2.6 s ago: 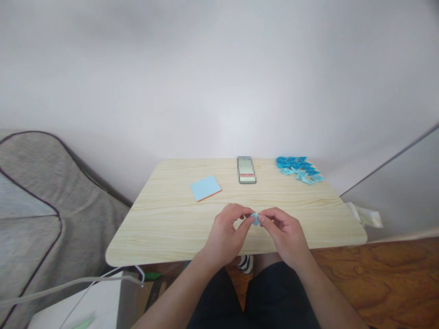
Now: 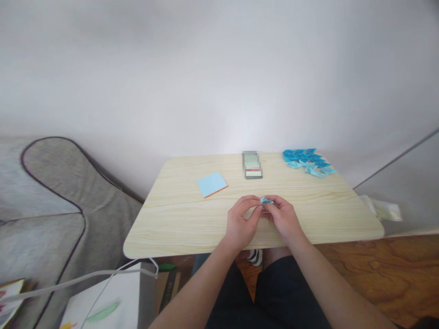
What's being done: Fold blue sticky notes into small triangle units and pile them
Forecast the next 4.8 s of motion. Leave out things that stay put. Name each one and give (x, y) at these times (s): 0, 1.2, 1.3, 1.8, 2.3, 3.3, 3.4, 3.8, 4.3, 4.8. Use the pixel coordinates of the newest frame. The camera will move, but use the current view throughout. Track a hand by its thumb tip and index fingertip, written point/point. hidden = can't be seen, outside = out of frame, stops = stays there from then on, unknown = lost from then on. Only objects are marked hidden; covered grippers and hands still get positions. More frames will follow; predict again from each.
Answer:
small folded light blue paper unit: (265, 201) (259, 205) (259, 206) (260, 207) (258, 207) (256, 207) (257, 207) (259, 211) (262, 219) (265, 220)
left hand: (261, 207)/(264, 205) (258, 205)/(260, 204) (258, 206)/(260, 205) (259, 209)/(261, 206) (259, 210)/(260, 206) (258, 207)/(258, 206) (259, 207)/(258, 206) (260, 209)/(258, 212) (259, 218)/(258, 222) (262, 221)/(261, 227)
right hand: (262, 202)/(262, 199) (260, 206)/(261, 204) (261, 205)/(261, 204) (261, 207)/(263, 203) (264, 208)/(263, 204) (262, 207)/(261, 207) (263, 207)/(261, 207) (264, 211)/(263, 210) (265, 220)/(262, 219) (268, 221)/(267, 224)

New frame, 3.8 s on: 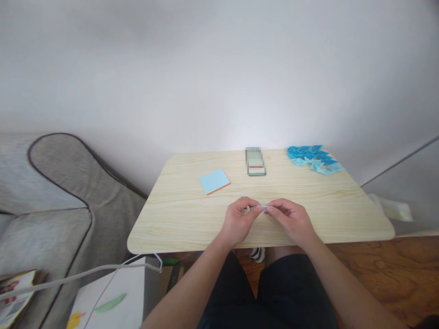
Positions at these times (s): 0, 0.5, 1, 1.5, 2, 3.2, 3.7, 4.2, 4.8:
small folded light blue paper unit: (263, 208) (266, 217) (269, 218) (270, 217) (271, 214) (273, 208) (266, 207) (265, 211) (267, 212)
left hand: (263, 207)/(261, 209) (263, 217)/(262, 220) (266, 219)/(265, 225) (265, 219)/(262, 223) (263, 213)/(260, 219) (264, 206)/(266, 205) (262, 210)/(265, 203) (261, 213)/(265, 210) (260, 215)/(266, 212)
right hand: (268, 209)/(267, 208) (269, 218)/(266, 218) (273, 219)/(271, 222) (280, 218)/(276, 223) (280, 218)/(276, 224) (285, 207)/(281, 220) (273, 208)/(272, 204) (274, 212)/(270, 212) (271, 213)/(268, 213)

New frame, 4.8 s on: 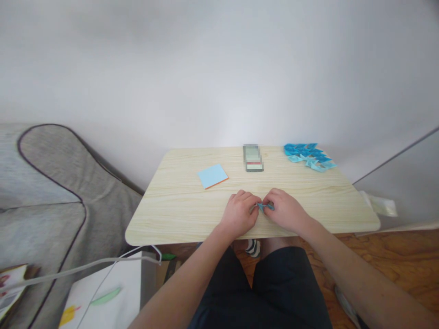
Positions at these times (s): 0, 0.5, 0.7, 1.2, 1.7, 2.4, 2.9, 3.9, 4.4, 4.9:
small folded light blue paper unit: (263, 206) (263, 206) (263, 207) (262, 206) (266, 206) (306, 161) (305, 160) hidden hidden hidden
left hand: (256, 208)/(261, 206) (257, 207)/(262, 205) (257, 207)/(262, 205) (256, 207)/(261, 205) (257, 207)/(261, 204) (256, 206)/(261, 201) (216, 185)/(215, 176) (212, 185)/(209, 175) stops
right hand: (266, 206)/(264, 207) (266, 207)/(265, 206) (266, 207)/(265, 205) (264, 208)/(263, 207) (267, 207)/(265, 204) (302, 161)/(301, 162) (303, 161)/(301, 159) (226, 182)/(224, 183) stops

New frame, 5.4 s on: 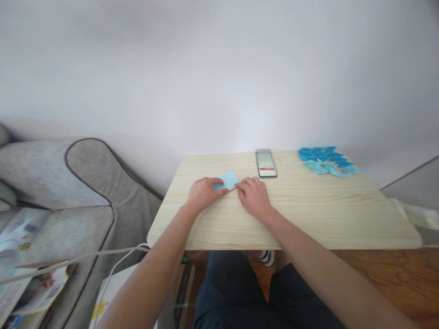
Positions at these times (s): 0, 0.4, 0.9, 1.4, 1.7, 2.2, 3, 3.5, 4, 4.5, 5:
light blue sticky note sheet: (227, 181) (227, 181) (227, 180) (225, 179) (226, 180) (220, 166) (263, 190) (280, 216) (275, 212) (271, 208) (270, 205)
left hand: (226, 189)/(223, 183) (226, 191)/(222, 183) (225, 191)/(222, 182) (220, 186)/(220, 179) (215, 188)/(220, 176) (210, 171)/(211, 169) (253, 197)/(254, 196) (269, 227)/(273, 225) (268, 228)/(266, 219) (267, 223)/(267, 216) (269, 228)/(275, 216)
right hand: (240, 189)/(235, 186) (239, 189)/(234, 186) (239, 190)/(234, 185) (240, 189)/(235, 184) (239, 189)/(236, 187) (240, 190)/(236, 187) (271, 196)/(269, 200) (297, 228)/(289, 220) (285, 210)/(283, 212) (280, 207)/(280, 209) (280, 207)/(280, 208)

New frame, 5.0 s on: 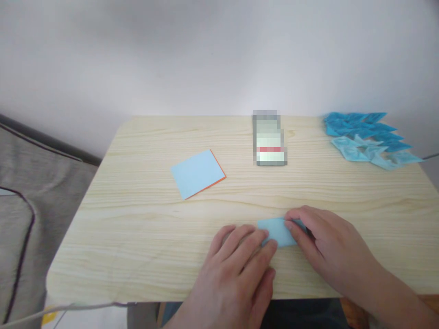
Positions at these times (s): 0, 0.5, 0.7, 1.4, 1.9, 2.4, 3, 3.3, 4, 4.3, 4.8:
light blue sticky note sheet: (276, 232) (274, 232) (274, 232) (274, 232) (275, 231) (275, 231) (277, 231) (280, 230) (278, 232) (281, 238) (281, 239)
left hand: (269, 270)/(281, 248) (267, 270)/(280, 248) (267, 268)/(278, 247) (267, 266)/(276, 245) (268, 264)/(275, 244) (267, 267)/(275, 245) (271, 267)/(280, 247) (271, 271)/(279, 247) (281, 301)/(280, 253) (283, 304)/(282, 257) (285, 306)/(284, 259)
right hand: (289, 224)/(287, 222) (289, 227)/(285, 223) (287, 227)/(286, 224) (287, 226)/(285, 223) (288, 223)/(290, 212) (289, 222)/(291, 212) (293, 228)/(303, 215) (281, 241)/(298, 211) (308, 235)/(316, 208) (309, 242)/(312, 219) (289, 246)/(300, 223)

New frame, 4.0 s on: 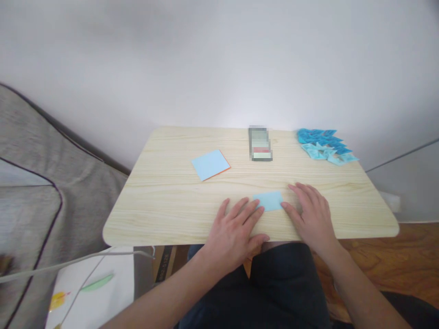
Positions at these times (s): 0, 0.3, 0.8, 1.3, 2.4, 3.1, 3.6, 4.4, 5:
light blue sticky note sheet: (266, 201) (268, 202) (267, 202) (268, 217) (279, 210) (271, 215) (269, 209) stops
left hand: (267, 236)/(267, 210) (269, 237)/(268, 211) (269, 238)/(269, 212) (266, 248)/(269, 233) (266, 210)/(268, 207) (261, 229)/(270, 220) (260, 226)/(268, 218) (260, 228)/(273, 211) (260, 228)/(270, 209)
right hand: (286, 204)/(291, 186) (285, 205)/(287, 190) (273, 208)/(279, 193) (277, 233)/(274, 214) (286, 217)/(283, 212) (282, 228)/(277, 226) (275, 209)/(277, 211) (272, 207)/(277, 214) (271, 205)/(277, 214)

